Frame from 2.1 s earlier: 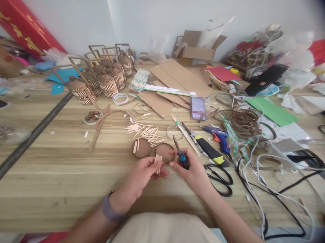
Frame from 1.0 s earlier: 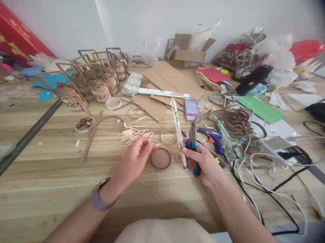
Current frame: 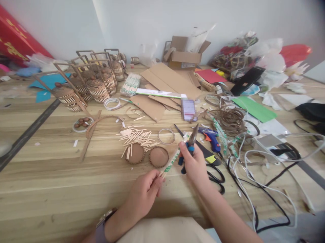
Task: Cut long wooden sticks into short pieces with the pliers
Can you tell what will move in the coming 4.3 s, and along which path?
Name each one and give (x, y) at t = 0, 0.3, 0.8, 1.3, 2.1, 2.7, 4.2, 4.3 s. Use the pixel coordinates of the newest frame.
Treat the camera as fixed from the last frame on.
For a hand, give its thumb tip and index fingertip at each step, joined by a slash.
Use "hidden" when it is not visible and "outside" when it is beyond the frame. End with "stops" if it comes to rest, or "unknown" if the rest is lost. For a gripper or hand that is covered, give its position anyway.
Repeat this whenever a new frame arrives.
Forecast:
blue-handled pliers: (190, 148) (175, 156) (162, 175) (169, 181) (184, 170) (179, 167) (173, 170) (173, 173)
clear green-printed stick wrapper: (175, 157) (165, 160) (164, 190) (156, 170) hidden hidden hidden hidden
long wooden stick: (174, 157) (166, 157) (158, 177) (145, 158) (154, 166) (170, 156) (141, 136) (145, 138)
long wooden stick: (175, 158) (167, 157) (160, 177) (146, 158) (156, 166) (175, 153) (165, 156) (165, 156)
left hand: (163, 175)/(160, 190) (163, 172)/(162, 184) (154, 150)/(155, 154) (129, 138)/(131, 142) (142, 141)/(143, 146) (150, 150)/(153, 155) (156, 158)/(158, 164) (157, 159)/(159, 166)
right hand: (180, 141)/(183, 153) (167, 150)/(168, 159) (157, 175)/(161, 180) (171, 184)/(170, 186) (178, 168)/(183, 170) (174, 166)/(177, 171) (159, 176)/(165, 172) (158, 177)/(164, 178)

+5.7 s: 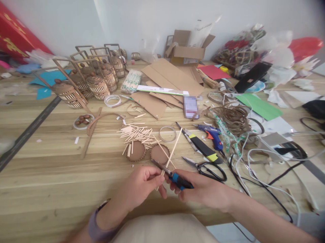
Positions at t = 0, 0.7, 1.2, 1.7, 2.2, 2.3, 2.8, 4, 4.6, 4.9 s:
blue-handled pliers: (174, 178) (173, 179) (173, 179) (173, 180) (183, 170) (178, 169) (169, 162) (167, 169) (163, 167) (176, 173)
long wooden stick: (170, 157) (171, 157) (170, 159) (170, 160) (157, 141) (167, 150) (178, 156) (169, 164) (159, 151) (157, 151)
left hand: (168, 176)/(175, 186) (165, 178)/(163, 199) (165, 175)/(163, 195) (165, 174)/(166, 189) (147, 160)/(148, 172) (149, 165)/(149, 176) (149, 169)/(157, 169) (170, 174)/(164, 186) (164, 167)/(163, 168) (161, 164)/(161, 169)
right hand: (183, 195)/(170, 188) (181, 193)/(173, 191) (181, 198)/(171, 191) (178, 196)/(172, 191) (178, 174)/(173, 172) (180, 171)/(170, 166) (170, 165)/(168, 162) (166, 174)/(157, 163) (159, 174)/(158, 154) (169, 180)/(167, 174)

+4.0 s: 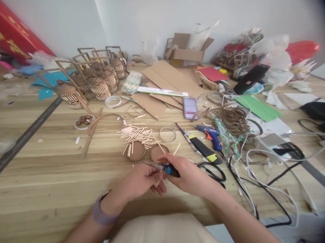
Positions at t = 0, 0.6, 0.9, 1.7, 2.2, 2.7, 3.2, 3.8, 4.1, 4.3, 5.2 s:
blue-handled pliers: (167, 169) (163, 166) (176, 173) (175, 177) (175, 178) (174, 178) (175, 179) (184, 167) (171, 164) (170, 165) (168, 169)
long wooden stick: (169, 164) (159, 151) (157, 151) (169, 165) (169, 165) (168, 165) (169, 167) (159, 155) (163, 167) (162, 167) (161, 174)
left hand: (170, 174)/(164, 185) (164, 167)/(163, 167) (161, 163)/(161, 169) (172, 175)/(168, 187) (172, 176)/(168, 189) (170, 176)/(165, 186) (171, 174)/(167, 188) (154, 165)/(153, 175) (155, 171)/(159, 178) (151, 173)/(157, 176) (165, 168)/(161, 180)
right hand: (166, 174)/(157, 163) (158, 174)/(158, 153) (169, 180)/(166, 173) (178, 193)/(172, 189) (178, 190)/(172, 191) (170, 190)/(168, 191) (173, 191)/(172, 190) (176, 168)/(176, 170) (168, 166)/(166, 163) (168, 166)/(168, 166) (169, 174)/(159, 166)

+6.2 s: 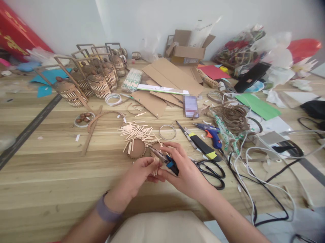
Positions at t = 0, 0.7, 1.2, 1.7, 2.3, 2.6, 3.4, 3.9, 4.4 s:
blue-handled pliers: (169, 163) (174, 171) (180, 177) (176, 175) (176, 176) (176, 175) (186, 160) (170, 161) (163, 156)
long wooden stick: (157, 163) (159, 155) (168, 167) (168, 168) (168, 167) (169, 167) (163, 164) (161, 164) (156, 159)
left hand: (165, 161)/(162, 169) (164, 161)/(163, 168) (171, 170)/(168, 181) (172, 171)/(168, 185) (168, 170)/(166, 184) (169, 169)/(166, 183) (158, 167)/(156, 179) (157, 169)/(161, 178) (152, 163)/(154, 172)
right hand: (161, 169)/(158, 152) (165, 181)/(165, 167) (179, 188)/(177, 189) (177, 187)/(173, 189) (171, 187)/(169, 189) (175, 190)/(172, 187) (180, 161)/(176, 157) (168, 164)/(169, 162) (167, 158)/(164, 158)

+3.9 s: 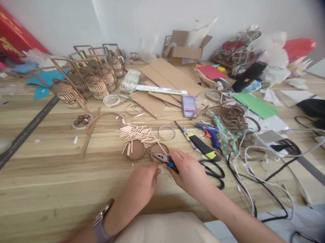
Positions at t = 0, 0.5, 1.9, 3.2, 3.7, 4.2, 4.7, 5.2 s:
blue-handled pliers: (170, 162) (163, 157) (165, 165) (178, 156) (177, 152) (177, 158) (168, 164) (181, 175)
long wooden stick: (161, 165) (156, 160) hidden hidden hidden hidden hidden hidden
long wooden stick: (164, 150) (164, 150) (164, 150) (166, 145) (172, 140) (152, 141) (151, 138) (160, 144)
left hand: (157, 170)/(161, 179) (152, 164)/(153, 173) (163, 158)/(162, 164) (146, 137)/(149, 139) (168, 167)/(173, 180) (162, 155)/(162, 162) (165, 157)/(164, 165) (163, 164)/(163, 173)
right hand: (168, 165)/(169, 163) (166, 159)/(164, 159) (157, 172)/(156, 149) (168, 159)/(167, 154) (167, 154)/(169, 154) (163, 162)/(167, 151) (160, 168)/(161, 153) (179, 184)/(177, 183)

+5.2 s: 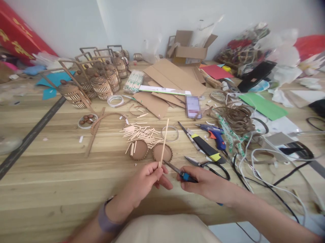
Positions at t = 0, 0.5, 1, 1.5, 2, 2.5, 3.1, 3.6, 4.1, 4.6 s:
blue-handled pliers: (185, 176) (184, 177) (179, 178) (178, 178) (179, 179) (178, 179) (178, 178) (178, 177) (183, 163) (171, 161)
long wooden stick: (164, 145) (163, 146) (174, 154) (175, 156) (176, 156) (176, 156) (175, 157) (176, 156) (169, 147) (182, 152)
left hand: (167, 165)/(166, 174) (168, 167)/(166, 177) (174, 176)/(173, 185) (177, 177)/(175, 189) (178, 177)/(176, 188) (178, 177)/(173, 189) (175, 174)/(173, 185) (176, 174)/(173, 185) (165, 165)/(163, 175) (155, 173)/(163, 175)
right hand: (183, 185)/(181, 184) (183, 187)/(182, 187) (178, 188)/(180, 190) (178, 191)/(177, 190) (176, 190)/(177, 191) (177, 189)/(179, 189) (178, 193)/(175, 191) (173, 187)/(175, 189) (178, 162)/(172, 157) (168, 162)/(168, 161)

